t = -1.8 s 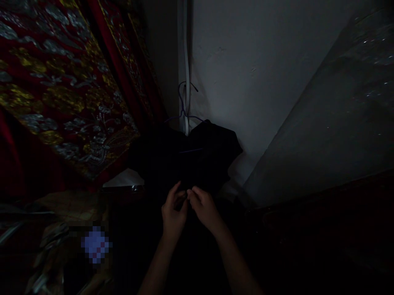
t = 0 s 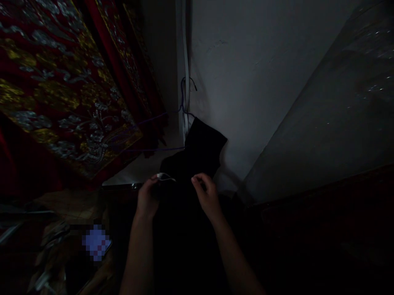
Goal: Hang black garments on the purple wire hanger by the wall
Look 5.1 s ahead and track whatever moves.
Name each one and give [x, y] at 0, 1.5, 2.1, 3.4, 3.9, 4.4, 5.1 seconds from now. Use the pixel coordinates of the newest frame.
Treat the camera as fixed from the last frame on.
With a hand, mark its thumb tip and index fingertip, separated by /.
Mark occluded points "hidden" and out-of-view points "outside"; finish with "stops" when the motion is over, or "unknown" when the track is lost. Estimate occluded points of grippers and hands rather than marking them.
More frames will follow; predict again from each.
black short-sleeved garment: [188, 193] [185, 203] [193, 190] [188, 181] [172, 206] [176, 181] [177, 179]
purple wire hanger: [175, 129] [175, 129] [175, 129] [179, 119] [162, 153] [203, 116] [190, 125]
right hand: [192, 179]/[191, 183] [208, 147]/[209, 153] [227, 136]/[228, 122] [261, 111]/[230, 120] [192, 176]/[186, 148] [218, 151]/[227, 125] [188, 176]/[190, 193]

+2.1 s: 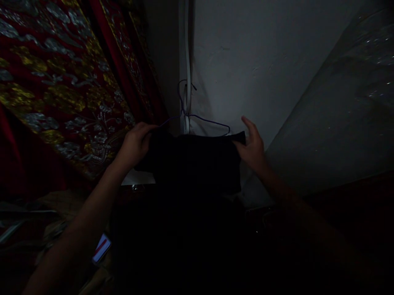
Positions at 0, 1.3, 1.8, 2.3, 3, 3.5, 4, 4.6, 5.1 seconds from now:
black short-sleeved garment: [194, 193] [189, 183] [172, 207] [177, 183] [177, 181] [179, 188] [183, 190] stops
purple wire hanger: [190, 128] [182, 122] [165, 155] [204, 120] [192, 129] stops
left hand: [152, 135]/[161, 129] [155, 126]/[153, 128] [185, 143]/[187, 153] unknown
right hand: [228, 140]/[229, 126] [262, 115]/[231, 124] [193, 179]/[188, 151] [219, 155]/[228, 128] [189, 178]/[190, 195] [191, 189]/[195, 206] [190, 195]/[189, 207] [194, 130]/[192, 143] [188, 156]/[188, 168]

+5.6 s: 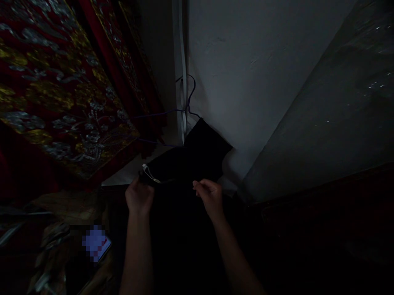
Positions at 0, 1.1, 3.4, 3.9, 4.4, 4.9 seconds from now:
black short-sleeved garment: [185, 197] [180, 203] [191, 185] [197, 209] [164, 214] [179, 174]
purple wire hanger: [183, 128] [183, 128] [188, 126] [158, 127] [130, 163] [173, 114]
left hand: [139, 175]/[141, 175] [159, 183]/[162, 184] [145, 131]/[146, 128] [154, 111]/[176, 118] [125, 157]/[133, 156] [163, 166]/[171, 153]
right hand: [195, 181]/[196, 192] [195, 144]/[195, 149] [241, 128]/[231, 134] [250, 212]/[225, 177] [203, 164]/[201, 156] [242, 116]/[230, 119]

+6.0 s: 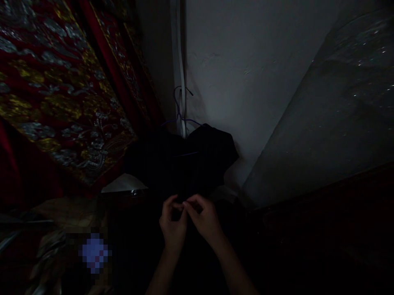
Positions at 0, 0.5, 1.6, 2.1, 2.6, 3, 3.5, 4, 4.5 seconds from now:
black short-sleeved garment: [183, 193] [182, 194] [176, 189] [178, 193] [178, 201] [179, 221] [193, 214] [184, 208] [183, 205]
left hand: [185, 204]/[177, 196] [185, 204]/[184, 203] [147, 129]/[149, 129] [140, 179]/[144, 179] unknown
right hand: [185, 202]/[186, 206] [186, 192]/[187, 199] [181, 159]/[183, 165] [191, 185]/[190, 194] [194, 186]/[193, 194] [181, 194]/[176, 192] [197, 167]/[188, 164] [203, 155]/[198, 156] [205, 150]/[210, 156]

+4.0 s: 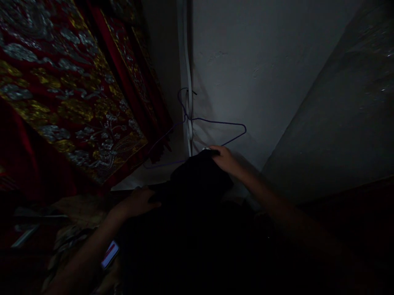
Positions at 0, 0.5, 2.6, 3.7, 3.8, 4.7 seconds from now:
black short-sleeved garment: [191, 209] [190, 206] [195, 192] [162, 209] [180, 189] [184, 195]
purple wire hanger: [191, 136] [191, 136] [187, 131] [186, 153] [203, 133] [194, 135]
right hand: [210, 156]/[204, 157] [211, 151]/[217, 157] [229, 144]/[227, 143] [210, 170]/[222, 139] [221, 160]/[233, 131] [192, 196]/[193, 211]

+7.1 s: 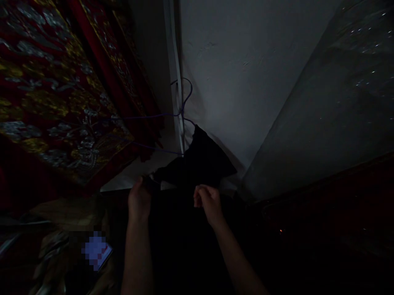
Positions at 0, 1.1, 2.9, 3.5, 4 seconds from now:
black short-sleeved garment: [185, 197] [183, 209] [188, 190] [190, 219] [153, 221]
purple wire hanger: [174, 132] [174, 132] [185, 132] [163, 139] [130, 168]
right hand: [196, 187]/[195, 197] [200, 152]/[199, 156] [250, 132]/[231, 141] [236, 207]/[223, 198] [200, 168]/[197, 166]

